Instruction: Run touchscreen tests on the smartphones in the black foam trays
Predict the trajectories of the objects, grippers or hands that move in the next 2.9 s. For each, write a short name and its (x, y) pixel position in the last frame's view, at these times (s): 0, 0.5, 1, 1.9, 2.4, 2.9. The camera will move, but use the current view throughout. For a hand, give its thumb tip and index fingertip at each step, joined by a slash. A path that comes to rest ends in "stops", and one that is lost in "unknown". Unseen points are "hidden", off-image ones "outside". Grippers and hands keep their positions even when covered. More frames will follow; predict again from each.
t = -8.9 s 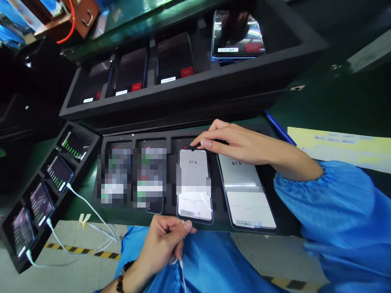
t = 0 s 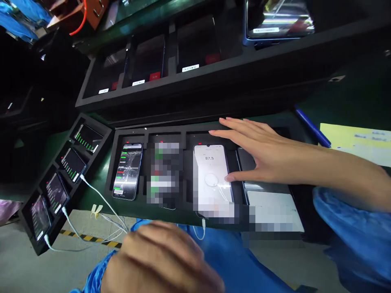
white earphone cable: (199, 238) (192, 246) (204, 247) (230, 271) (239, 269) (261, 268)
left hand: (141, 281)/(187, 255) (201, 231)/(204, 227) (207, 220)/(221, 236) (266, 251)/(255, 277) (272, 240)/(271, 256) (295, 233)/(301, 255)
right hand: (223, 178)/(209, 133) (215, 175)/(207, 130) (219, 207)/(198, 149) (250, 141)/(239, 133) (250, 139)/(239, 133) (251, 144)/(239, 134)

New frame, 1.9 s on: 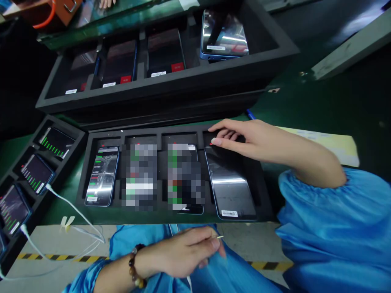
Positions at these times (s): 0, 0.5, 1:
white earphone cable: (199, 260) (206, 256) (223, 251)
left hand: (226, 235)/(221, 261) (230, 225)/(233, 241) (244, 216)/(254, 235)

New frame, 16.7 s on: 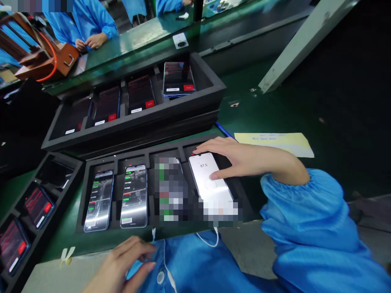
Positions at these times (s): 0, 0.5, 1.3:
white earphone cable: (209, 244) (209, 244) (214, 235)
left hand: (150, 260)/(158, 253) (213, 264)/(209, 232) (215, 225)/(223, 233)
right hand: (209, 179)/(192, 155) (213, 181)/(194, 153) (219, 210)/(190, 159)

